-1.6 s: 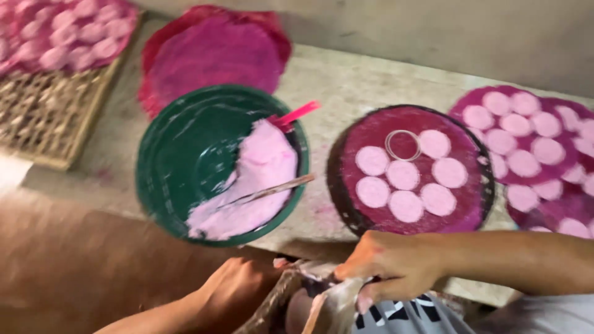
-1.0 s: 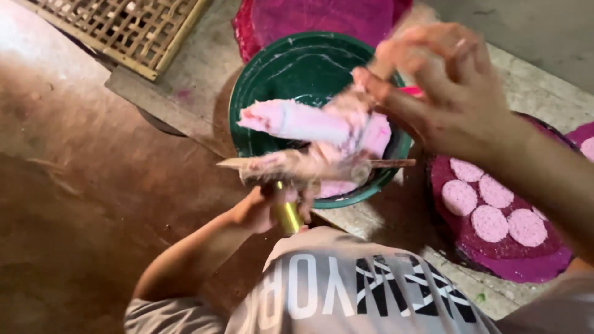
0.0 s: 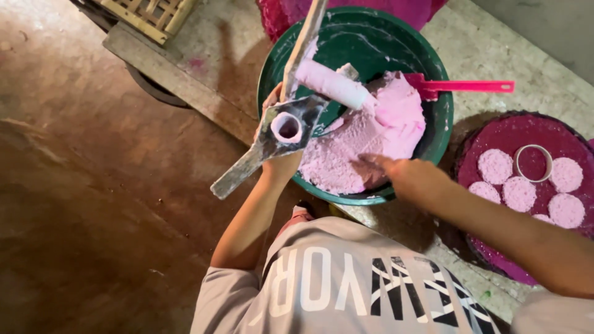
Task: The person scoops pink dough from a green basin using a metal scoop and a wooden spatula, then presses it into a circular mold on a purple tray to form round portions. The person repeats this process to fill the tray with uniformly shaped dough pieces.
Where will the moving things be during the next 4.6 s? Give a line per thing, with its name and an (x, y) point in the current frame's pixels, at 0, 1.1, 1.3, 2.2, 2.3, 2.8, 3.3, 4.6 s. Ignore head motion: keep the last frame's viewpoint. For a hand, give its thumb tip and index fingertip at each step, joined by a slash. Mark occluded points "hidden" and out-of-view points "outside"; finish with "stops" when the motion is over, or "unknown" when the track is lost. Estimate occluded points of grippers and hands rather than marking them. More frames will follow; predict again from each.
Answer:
dough press base with brass barrel: (284, 130) (310, 149) (315, 145) (265, 108) (285, 109) (290, 95) (267, 109) (398, 181)
wooden-handled press plunger: (302, 69) (362, 107) (366, 104) (285, 45) (307, 35) (300, 14) (340, 68) (500, 145)
wooden spatula: (373, 165) (395, 153) (470, 177) (356, 119) (334, 113) (338, 129) (400, 71) hidden
left hand: (312, 114)/(296, 94) (328, 148)/(325, 107) (335, 150)/(338, 103) (288, 94)/(269, 60) (300, 94)/(279, 58) (295, 87)/(282, 53) (276, 139)/(286, 108) (395, 198)/(417, 179)
right hand: (398, 177)/(370, 152) (440, 177)/(411, 145) (385, 170)/(367, 140) (428, 154)/(392, 113) (373, 150)/(354, 118) (361, 152)/(355, 125) (440, 104)/(433, 70) (561, 147)/(518, 87)

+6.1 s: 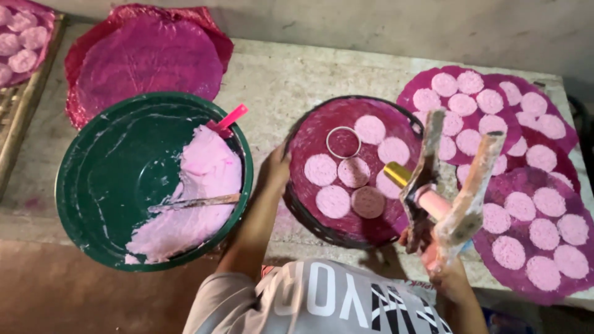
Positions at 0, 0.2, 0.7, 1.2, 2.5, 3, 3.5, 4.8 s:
dough press base with brass barrel: (418, 186) (417, 178) (403, 180) (381, 180) (334, 178) (330, 158) (342, 167) (431, 200)
wooden-handled press plunger: (459, 221) (461, 208) (446, 202) (422, 190) (360, 163) (356, 155) (368, 157) (465, 216)
white ring mold: (343, 142) (343, 142) (343, 142) (343, 142) (343, 142) (343, 142) (343, 142) (341, 183)
left hand: (292, 160)/(291, 147) (293, 179)/(283, 164) (303, 197)/(285, 184) (305, 187)/(282, 165) (287, 127)/(299, 121) (289, 115)/(301, 115) (297, 118)/(311, 114) (340, 207)/(342, 157)
right hand: (426, 250)/(409, 230) (434, 253)/(413, 227) (421, 247)/(400, 213) (426, 235)/(390, 211) (387, 173)/(382, 208) (377, 169)/(384, 195) (386, 170)/(392, 200) (468, 252)/(432, 219)

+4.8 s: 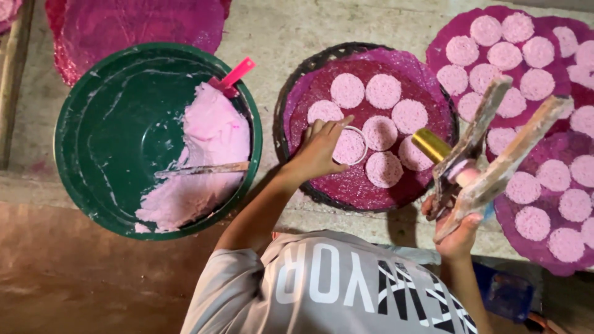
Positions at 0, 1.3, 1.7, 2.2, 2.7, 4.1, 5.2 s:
dough press base with brass barrel: (450, 165) (450, 166) (436, 155) (415, 148) (345, 167) (328, 149) (360, 120)
wooden-handled press plunger: (487, 184) (484, 189) (470, 175) (451, 162) (369, 145) (341, 132) (384, 114)
white ring mold: (348, 146) (317, 159) stops
left hand: (347, 170)/(352, 114) (299, 167)/(280, 139) (291, 124)/(284, 104) (291, 129)/(285, 112) (264, 94)/(300, 87) (262, 97)/(273, 103) (311, 157)/(319, 134)
right hand: (485, 223)/(448, 184) (485, 222)/(443, 184) (472, 211)/(429, 178) (459, 194)/(417, 170) (399, 150)/(392, 184) (363, 138)/(382, 167) (403, 132)/(391, 142)

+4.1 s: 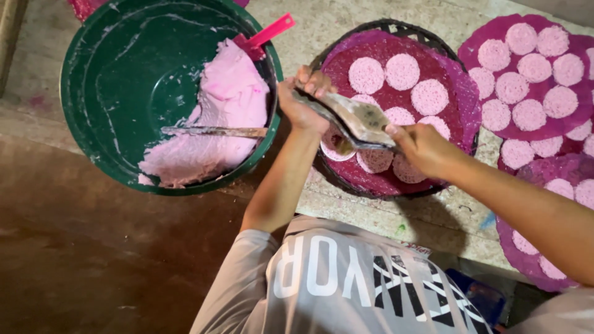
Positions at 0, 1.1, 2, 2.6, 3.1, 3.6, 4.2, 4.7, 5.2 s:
dough press base with brass barrel: (351, 135) (385, 110) (445, 165) (451, 154) (426, 151) (262, 260) (67, 270) (51, 210) (68, 215)
wooden-handled press plunger: (367, 119) (411, 106) (470, 172) (473, 162) (454, 148) (289, 293) (196, 218) (23, 140) (48, 145)
wooden spatula: (215, 132) (215, 132) (215, 132) (215, 132) (215, 132) (215, 132) (215, 132) (211, 148) (245, 100)
white ring mold: (337, 144) (337, 144) (342, 147) (328, 98) (319, 104) stops
left hand: (291, 74)/(302, 82) (329, 143)/(341, 120) (342, 159)/(345, 123) (337, 121)/(316, 72) (340, 147)/(329, 96) (278, 252)/(281, 239) (77, 286)/(106, 252) (86, 193)/(64, 181) (99, 196)/(71, 183)
right hand: (387, 128)/(401, 160) (430, 125)/(413, 136) (472, 197)/(435, 192) (475, 194)/(434, 188) (438, 188)/(426, 190) (315, 294)/(307, 232) (228, 184)/(218, 180) (202, 177)/(200, 169) (226, 131)/(220, 118)

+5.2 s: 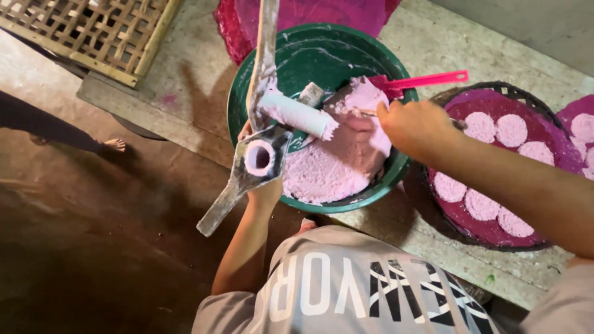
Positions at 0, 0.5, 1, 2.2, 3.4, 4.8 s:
dough press base with brass barrel: (259, 160) (261, 143) (317, 154) (295, 105) (393, 184) outside
wooden-handled press plunger: (271, 100) (275, 87) (361, 109) (324, 42) (557, 196) outside
wooden spatula: (369, 112) (363, 161) (390, 137) (339, 135) hidden (332, 128)
round tray lined with purple mesh: (503, 167) (503, 167) (503, 167) (503, 167) (503, 167) (465, 152)
left hand: (285, 151)/(272, 134) (288, 132)/(268, 110) (339, 148)/(336, 112) (316, 103)/(295, 61) (394, 210)/(415, 193) (401, 165)/(391, 150)
right hand: (396, 127)/(393, 115) (388, 171)/(366, 159) (404, 153)/(384, 137) (365, 161)/(356, 137) (555, 204)/(542, 135) (580, 234)/outside

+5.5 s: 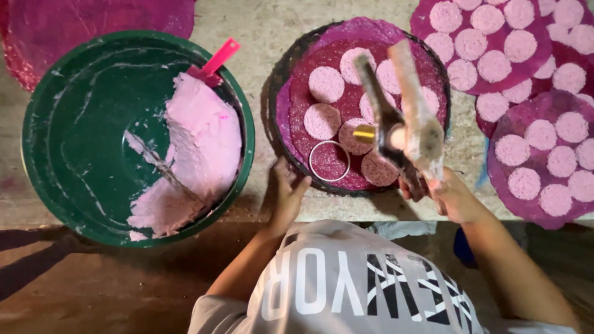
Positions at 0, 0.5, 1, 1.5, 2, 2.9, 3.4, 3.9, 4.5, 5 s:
dough press base with brass barrel: (385, 137) (358, 165) (330, 154) (332, 133) (341, 143) outside (222, 37) (224, 27) stops
wooden-handled press plunger: (424, 139) (391, 140) (347, 131) (353, 120) (358, 125) outside (194, 33) (199, 16) stops
white ring mold: (329, 161) (329, 161) (329, 161) (329, 161) (329, 161) (329, 161) (327, 158) (324, 155) (277, 173) hidden
left hand: (309, 178)/(288, 153) (277, 84)/(317, 78) (252, 95)/(272, 95) (267, 77)/(283, 80) (274, 83)/(290, 84) (121, 235)/(133, 217) (198, 279)/(223, 259) (327, 186)/(307, 135) (294, 188)/(261, 159) (295, 137)/(287, 117)
right hand: (440, 183)/(404, 176) (415, 142)/(402, 180) (374, 138)/(383, 176) (377, 132)/(379, 149) (381, 134)/(387, 160) (306, 19)/(309, 29) (224, 65)/(227, 56) (449, 128)/(462, 116) (447, 98)/(452, 89) (436, 69)/(439, 67)

